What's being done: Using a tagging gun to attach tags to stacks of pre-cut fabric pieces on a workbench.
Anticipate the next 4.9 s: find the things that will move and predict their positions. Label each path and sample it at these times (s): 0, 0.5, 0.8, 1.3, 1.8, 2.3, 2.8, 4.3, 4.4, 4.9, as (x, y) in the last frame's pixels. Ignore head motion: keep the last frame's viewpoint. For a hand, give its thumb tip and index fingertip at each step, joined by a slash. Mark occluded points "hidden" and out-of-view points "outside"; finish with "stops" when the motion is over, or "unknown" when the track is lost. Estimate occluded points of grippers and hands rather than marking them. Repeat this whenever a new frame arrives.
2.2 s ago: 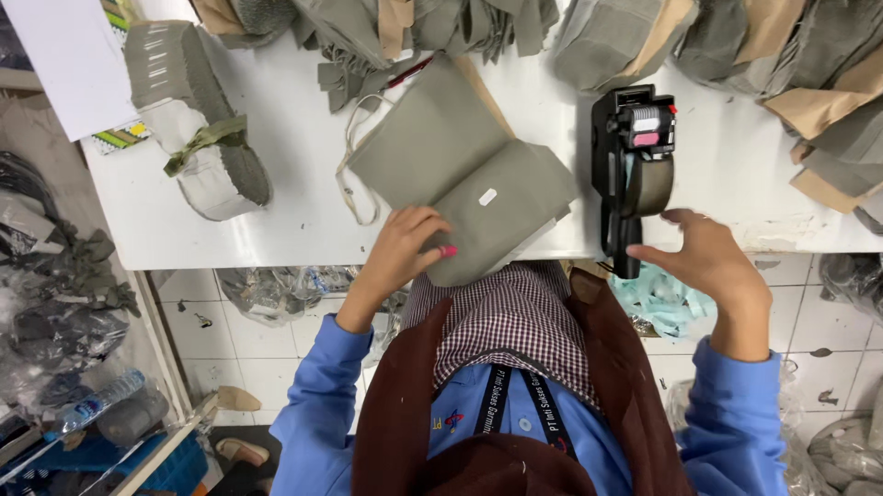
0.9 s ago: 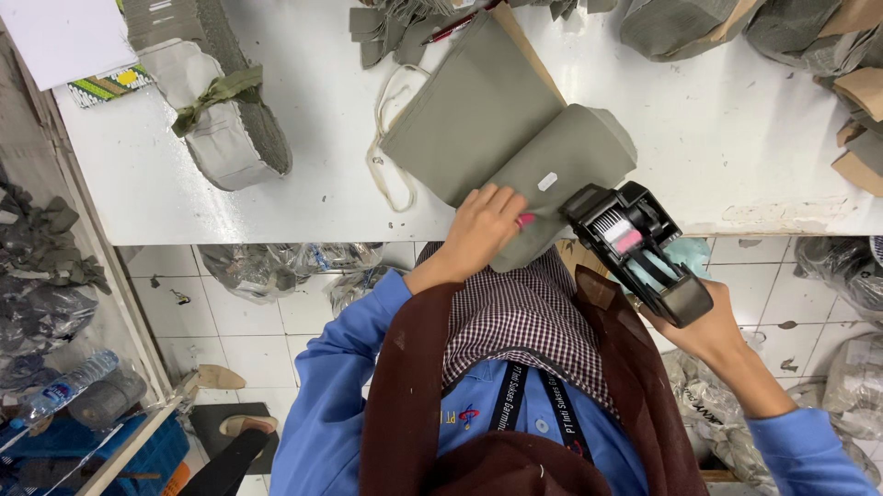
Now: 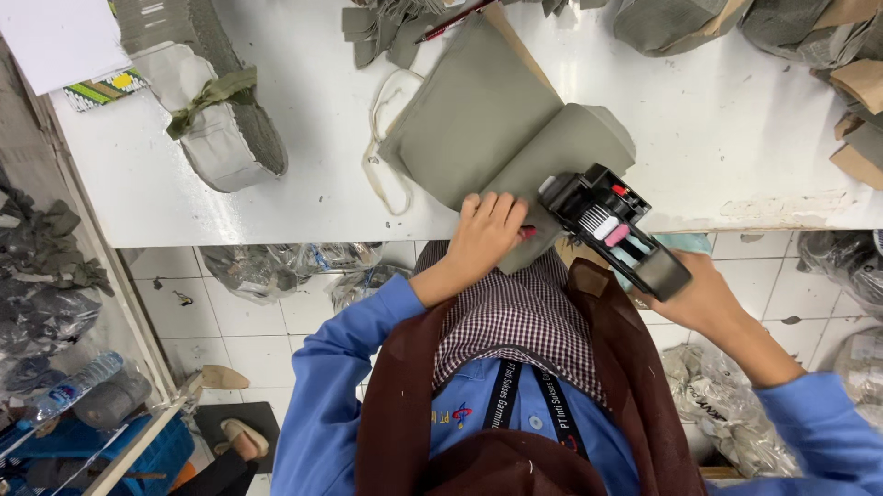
black tagging gun: (611, 227) (627, 234) (624, 228) (616, 214) (624, 218) (618, 221) (733, 163) (751, 141) stops
small white sticker label: hidden hidden hidden hidden hidden hidden (561, 185) (652, 150) (605, 148) (485, 109)
left hand: (523, 230)/(516, 216) (509, 210)/(511, 214) (514, 219)/(510, 216) (504, 210)/(496, 194) (525, 223)/(518, 220) (530, 234)/(518, 209) (426, 166)/(416, 155) (465, 202)/(455, 181) (425, 176)/(411, 156) (413, 169)/(415, 154)
right hand: (639, 296)/(659, 284) (651, 295)/(679, 294) (649, 297)/(684, 295) (638, 284)/(659, 275) (653, 291)/(680, 284) (650, 288)/(676, 277) (697, 236)/(698, 225) (659, 180)/(676, 159) (615, 166)/(628, 151) (485, 118)/(497, 114)

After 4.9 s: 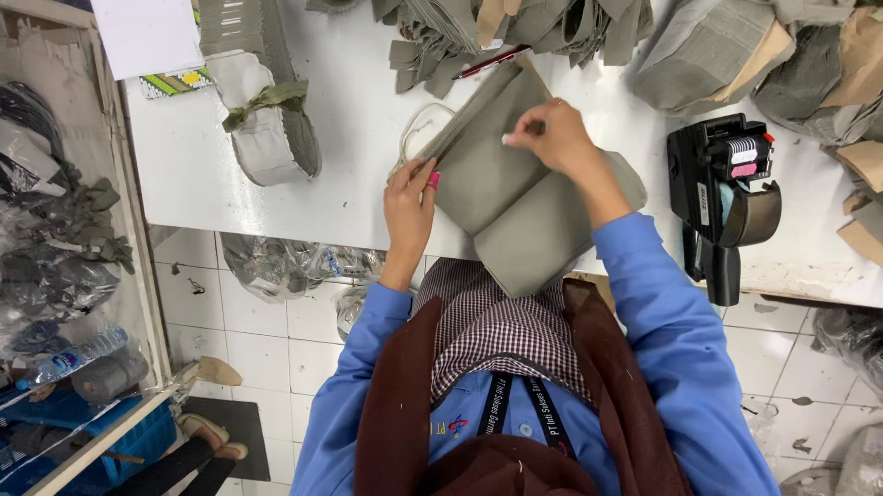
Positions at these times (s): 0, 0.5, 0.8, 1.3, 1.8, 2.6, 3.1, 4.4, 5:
black tagging gun: (724, 193) (724, 193) (724, 193) (724, 193) (724, 193) (757, 195) (808, 233) (772, 230) (614, 265)
small white sticker label: (508, 139) (671, 198) (556, 169) (525, 136) (633, 157) hidden hidden hidden hidden
left hand: (433, 183)/(436, 169) (540, 293)/(541, 281) (521, 273)/(529, 254) (518, 275)/(529, 256) (506, 251)/(514, 238) (676, 162)/(676, 184) (731, 267)/(720, 253) (797, 291)/(755, 169) (529, 270)/(520, 248)
right hand: (506, 146)/(518, 144) (678, 206)/(687, 209) (566, 180)/(577, 174) (530, 144)/(540, 140) (641, 171)/(654, 171) (846, 135)/(807, 132) (762, 285)/(813, 252) (700, 298)/(719, 271) (633, 317)/(647, 305)

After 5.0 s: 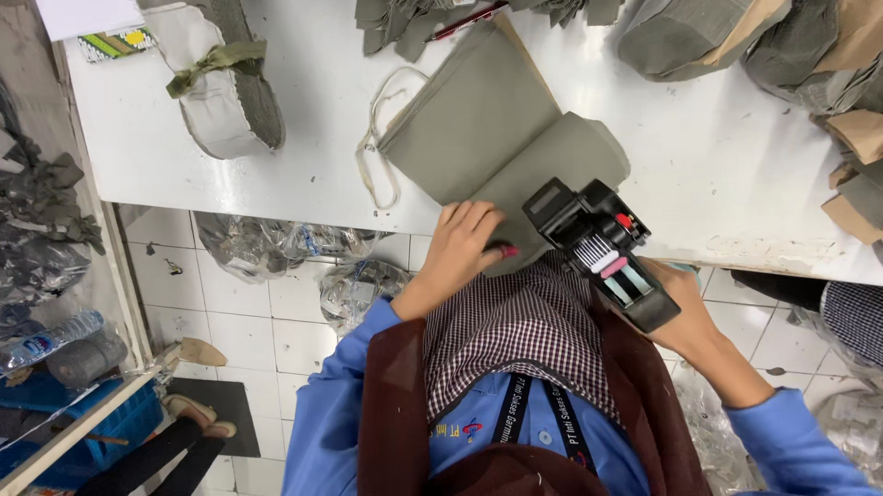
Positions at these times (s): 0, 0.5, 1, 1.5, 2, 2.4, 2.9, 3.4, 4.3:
black tagging gun: (597, 248) (613, 239) (623, 251) (615, 240) (628, 242) (609, 231) (621, 233) (620, 237) (615, 216)
left hand: (510, 254)/(500, 230) (490, 213)/(483, 197) (488, 203)/(494, 199) (501, 212)/(496, 216) (488, 206)/(482, 201) (512, 228)/(500, 208) (510, 216)/(499, 210) (496, 209)/(485, 202) (507, 212)/(507, 221)
right hand: (616, 301)/(630, 289) (616, 310)/(639, 309) (636, 311)/(670, 311) (637, 307)/(670, 308) (631, 302)/(658, 297) (632, 299)/(656, 292) (639, 302)/(670, 295) (639, 298)/(663, 288) (649, 284)/(675, 271)

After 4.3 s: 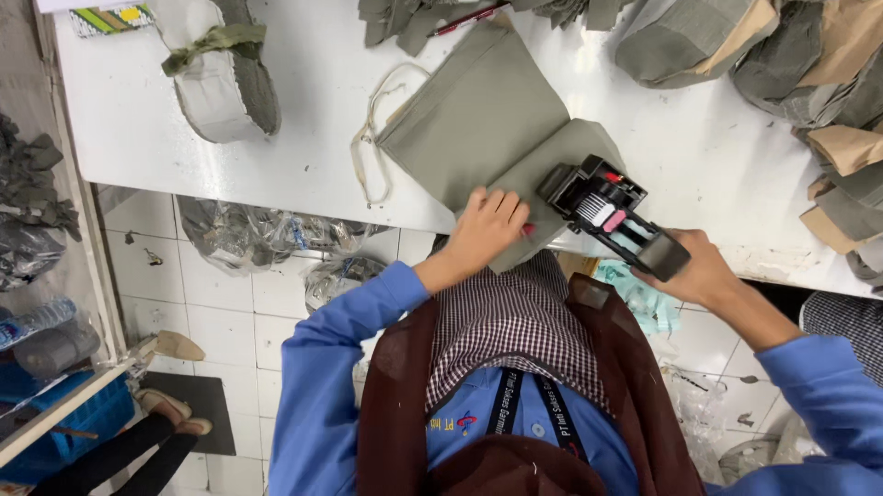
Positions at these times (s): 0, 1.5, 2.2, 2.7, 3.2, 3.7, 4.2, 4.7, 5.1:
black tagging gun: (607, 212) (729, 169) (729, 169) (729, 169) (729, 169) (707, 173) (625, 251) (624, 229) (599, 211)
stack of grey-green fabric pieces: (497, 142) (510, 137) (516, 134) (512, 142) (511, 144) (512, 149) (501, 131) stops
small white sticker label: hidden (557, 181) (562, 181) (617, 212) hidden hidden hidden hidden hidden
left hand: (503, 203)/(503, 211) (525, 189)/(555, 179) (534, 182)/(563, 174) (505, 219)/(511, 211) (512, 250)/(519, 223) (507, 151)/(519, 108) (513, 227)/(512, 205) (474, 179)/(475, 166) (504, 212)/(506, 190)
right hand: (637, 281)/(663, 269) (671, 214)/(707, 202) (560, 188)/(568, 198) (617, 217)/(654, 203) (591, 178)/(638, 174) (679, 228)/(686, 216) (635, 299)/(655, 306) (622, 286)/(650, 295) (618, 275)/(644, 286)

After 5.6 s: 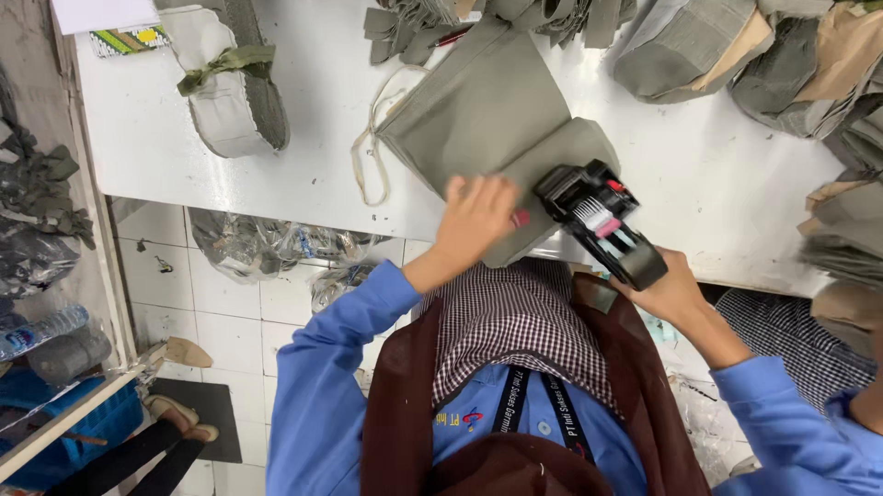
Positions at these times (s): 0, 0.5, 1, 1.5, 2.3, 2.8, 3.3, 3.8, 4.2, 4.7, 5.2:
black tagging gun: (596, 219) (591, 219) (598, 212) (621, 226) (597, 224) (607, 230) (595, 227) (595, 221) (599, 231) (589, 228) (678, 190)
left hand: (504, 195)/(498, 198) (511, 207)/(501, 203) (515, 197)/(506, 202) (493, 196)/(482, 180) (498, 224)/(498, 199) (503, 203)/(506, 198) (508, 215)/(507, 199) (517, 203)/(505, 201) (506, 189)/(491, 183) (496, 188)/(490, 187) (512, 218)/(510, 209)
right hand: (614, 280)/(648, 297) (616, 277)/(648, 295) (614, 271)/(648, 294) (620, 276)/(655, 305) (606, 280)/(633, 293) (609, 282)/(636, 293) (606, 285)/(629, 284) (606, 279)/(632, 283) (604, 284)/(627, 286) (598, 286)/(617, 284) (662, 247)/(686, 276)

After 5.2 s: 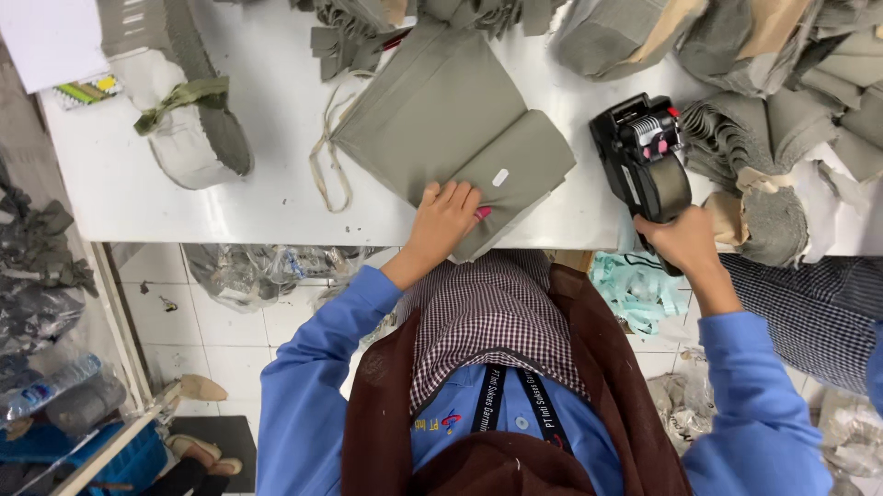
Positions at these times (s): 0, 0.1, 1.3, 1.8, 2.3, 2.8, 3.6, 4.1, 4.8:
black tagging gun: (642, 161) (645, 159) (601, 241) (574, 230) (558, 209) (557, 210) (565, 222) (547, 209) (575, 211)
left hand: (479, 212)/(473, 204) (478, 212)/(475, 203) (475, 222)/(470, 210) (465, 206)/(464, 191) (471, 201)/(469, 199) (469, 205)/(464, 196) (453, 185)/(443, 180) (471, 195)/(463, 195) (481, 208)/(472, 185)
right hand: (632, 221)/(659, 246) (629, 216)/(671, 219) (614, 296)/(629, 289) (578, 273)/(601, 277) (571, 265)/(608, 277) (576, 271)/(609, 281) (561, 265)/(598, 280) (565, 263)/(601, 279) (582, 268)/(604, 266)

